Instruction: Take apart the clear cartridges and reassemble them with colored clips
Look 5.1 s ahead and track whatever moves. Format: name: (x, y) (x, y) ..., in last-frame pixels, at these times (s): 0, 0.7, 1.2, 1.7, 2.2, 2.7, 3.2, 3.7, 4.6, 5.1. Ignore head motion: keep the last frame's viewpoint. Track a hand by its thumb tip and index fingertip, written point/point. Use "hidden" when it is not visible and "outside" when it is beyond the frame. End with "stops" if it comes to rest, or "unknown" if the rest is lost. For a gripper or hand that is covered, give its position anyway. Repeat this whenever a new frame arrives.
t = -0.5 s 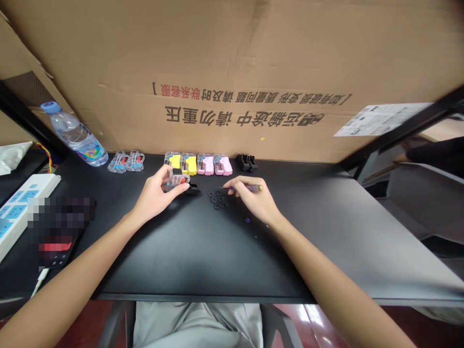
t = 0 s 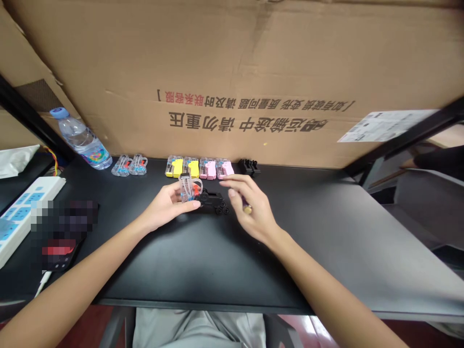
small purple screwdriver: (246, 207) (237, 212) (234, 215) (264, 183) (267, 181) (255, 188) (253, 188) (239, 197) (244, 213) (240, 198)
clear cartridge with black cap: (190, 189) (200, 189) (203, 194) (154, 162) stops
black plastic clip: (209, 199) (207, 206) (207, 215) (248, 179) (250, 182) (239, 169) stops
clear cartridge with yellow cap: (171, 166) (171, 166) (171, 166) (171, 166) (171, 166) (171, 166) (169, 168) (172, 186) (184, 208) (183, 204)
yellow plastic clip: (177, 168) (177, 168) (177, 168) (177, 168) (177, 168) (177, 168) (175, 172) (180, 187) (216, 209) (205, 209)
left hand: (203, 204)/(201, 187) (204, 199)/(204, 192) (206, 201)/(209, 196) (161, 169)/(148, 156) (156, 176)/(150, 170) (159, 182)/(160, 175) (172, 191)/(179, 180) (179, 197)/(178, 177) (178, 212)/(199, 192) (200, 217)/(198, 203)
right hand: (230, 192)/(219, 186) (215, 204)/(212, 203) (216, 204)/(226, 219) (253, 176)/(256, 187) (252, 174)/(259, 188) (242, 184)/(241, 186) (244, 184)/(240, 173) (229, 191)/(224, 188) (213, 212)/(210, 197) (225, 194)/(216, 189)

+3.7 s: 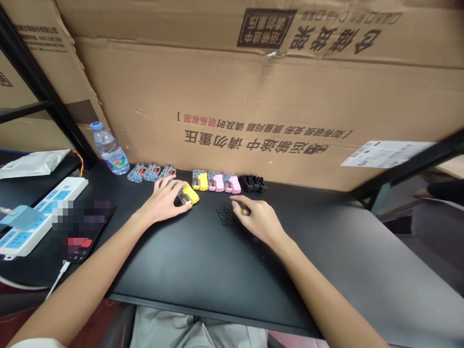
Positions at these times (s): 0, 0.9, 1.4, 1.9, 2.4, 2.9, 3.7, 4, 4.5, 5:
small purple screwdriver: (244, 210) (250, 223) (246, 209) (241, 212) (240, 217) (239, 216) (238, 214) (235, 212) (237, 212) (227, 217)
clear cartridge with yellow cap: (183, 193) (199, 211) (192, 210) (199, 217) (198, 216) (197, 215) (191, 218) (191, 216) (185, 201) (190, 208)
yellow plastic clip: (191, 195) (225, 215) (213, 217) (216, 228) (215, 231) (214, 232) (209, 232) (209, 227) (202, 200) (204, 203)
left hand: (188, 205)/(189, 186) (192, 215)/(209, 200) (207, 224)/(206, 212) (214, 237)/(210, 222) (210, 239)/(209, 222) (210, 238)/(211, 222) (202, 239)/(206, 224) (204, 234)/(207, 220) (198, 206)/(200, 197) (198, 211)/(205, 202)
right hand: (236, 203)/(231, 200) (220, 220)/(219, 205) (232, 204)/(224, 199) (235, 199)/(226, 212) (227, 216)/(223, 221) (223, 212)/(225, 224) (223, 209)/(220, 216) (223, 208)/(219, 210) (222, 211)/(219, 206) (216, 216)/(210, 211)

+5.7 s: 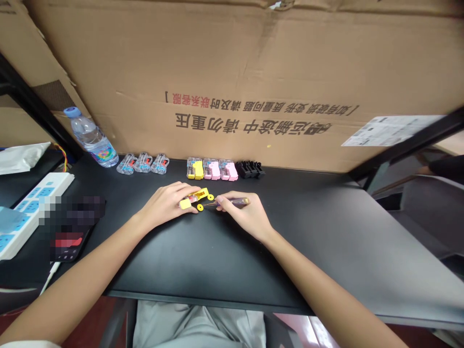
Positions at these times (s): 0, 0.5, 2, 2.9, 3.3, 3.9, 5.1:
small purple screwdriver: (232, 202) (238, 199) (235, 213) (264, 186) (286, 181) (284, 179) (293, 173)
clear cartridge with yellow cap: (188, 202) (178, 186) (206, 194) (179, 189) (179, 194) (164, 197) (120, 184)
yellow plastic clip: (199, 194) (196, 185) (214, 215) (249, 187) (273, 185) (266, 184) (268, 184)
small yellow ring: (200, 207) (211, 201) hidden (211, 201) stops
left hand: (198, 210)/(201, 191) (190, 193)/(183, 180) (206, 202)/(208, 198) (180, 189)/(189, 171) (182, 195)/(181, 183) (172, 192)/(166, 195) (190, 199)/(199, 189)
right hand: (216, 197)/(214, 204) (224, 194)/(223, 201) (217, 206)/(218, 206) (254, 183)/(259, 190) (277, 181)/(283, 187) (270, 175)/(277, 184) (286, 163)/(277, 174)

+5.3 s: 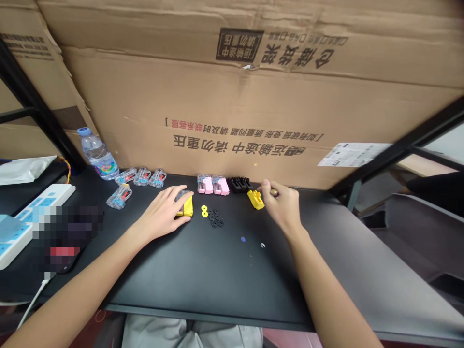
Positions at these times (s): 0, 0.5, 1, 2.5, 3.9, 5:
small purple screwdriver: (272, 191) (219, 212) (218, 233) (231, 220) (240, 211) (228, 217)
clear cartridge with yellow cap: (181, 200) (183, 213) (190, 212) (187, 221) (189, 220) (180, 207)
yellow plastic clip: (188, 206) (191, 213) (199, 215) (204, 233) (205, 235) (193, 200)
left hand: (187, 217)/(193, 197) (192, 226)/(194, 201) (200, 229)/(198, 193) (200, 243)/(200, 225) (202, 243)/(202, 223) (189, 207)/(193, 199)
right hand: (264, 182)/(259, 193) (207, 210)/(203, 209) (203, 224)/(195, 214) (213, 213)/(209, 219) (223, 200)/(217, 211) (213, 214)/(207, 211)

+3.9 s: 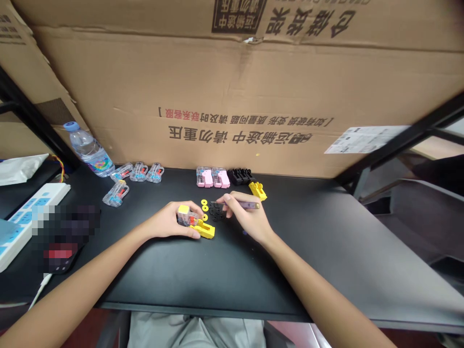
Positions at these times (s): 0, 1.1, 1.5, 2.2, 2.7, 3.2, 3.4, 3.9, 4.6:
small purple screwdriver: (241, 205) (229, 211) (221, 219) (218, 222) (218, 221) (220, 216) (220, 218) (228, 212) (235, 215)
clear cartridge with yellow cap: (188, 216) (179, 201) (182, 208) (185, 212) (184, 211) (186, 213) (185, 211) (165, 187) (191, 193)
yellow plastic clip: (205, 230) (192, 194) (193, 199) (192, 201) (192, 202) (193, 201) (193, 200) (185, 189) (206, 206)
small yellow ring: hidden hidden hidden hidden hidden hidden (193, 216) (204, 219) (208, 215)
left hand: (202, 239)/(202, 217) (188, 202)/(191, 193) (191, 209)/(193, 200) (191, 210)/(193, 203) (192, 213)/(193, 204) (194, 212)/(195, 203) (195, 218)/(193, 204) (186, 193)/(174, 188) (200, 206)/(196, 195)
right hand: (223, 194)/(218, 205) (213, 208)/(207, 206) (207, 218)/(199, 214) (203, 218)/(195, 218) (204, 221)/(196, 220) (203, 212)/(198, 216) (205, 213)/(200, 217) (211, 209)/(213, 223) (225, 199)/(210, 201)

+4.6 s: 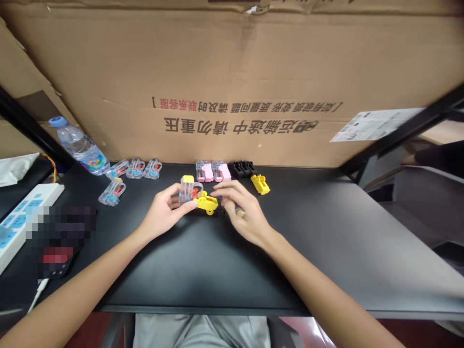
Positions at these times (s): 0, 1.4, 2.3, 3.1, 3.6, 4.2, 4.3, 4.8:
small purple screwdriver: (239, 211) (227, 218) (253, 190) (219, 209) (228, 206) (230, 208) (226, 204) (214, 209)
clear cartridge with yellow cap: (191, 190) (196, 200) (177, 194) (125, 196) stops
yellow plastic clip: (207, 203) (208, 217) (241, 188) (246, 189) stops
clear cartridge with pink clip: (204, 172) (204, 172) (204, 172) (204, 172) (204, 172) (204, 172) (204, 172) (196, 183)
left hand: (200, 203)/(196, 192) (201, 209)/(202, 200) (186, 203)/(186, 198) (145, 192)/(140, 197) (176, 196)/(175, 195) (189, 211)/(194, 211) (190, 211)/(194, 210) (188, 208)/(188, 201)
right hand: (227, 195)/(211, 197) (211, 206)/(212, 214) (245, 184)/(239, 184) (208, 205)/(200, 197) (216, 202)/(208, 196) (217, 206)/(213, 204) (213, 203)/(209, 195) (199, 214)/(196, 195)

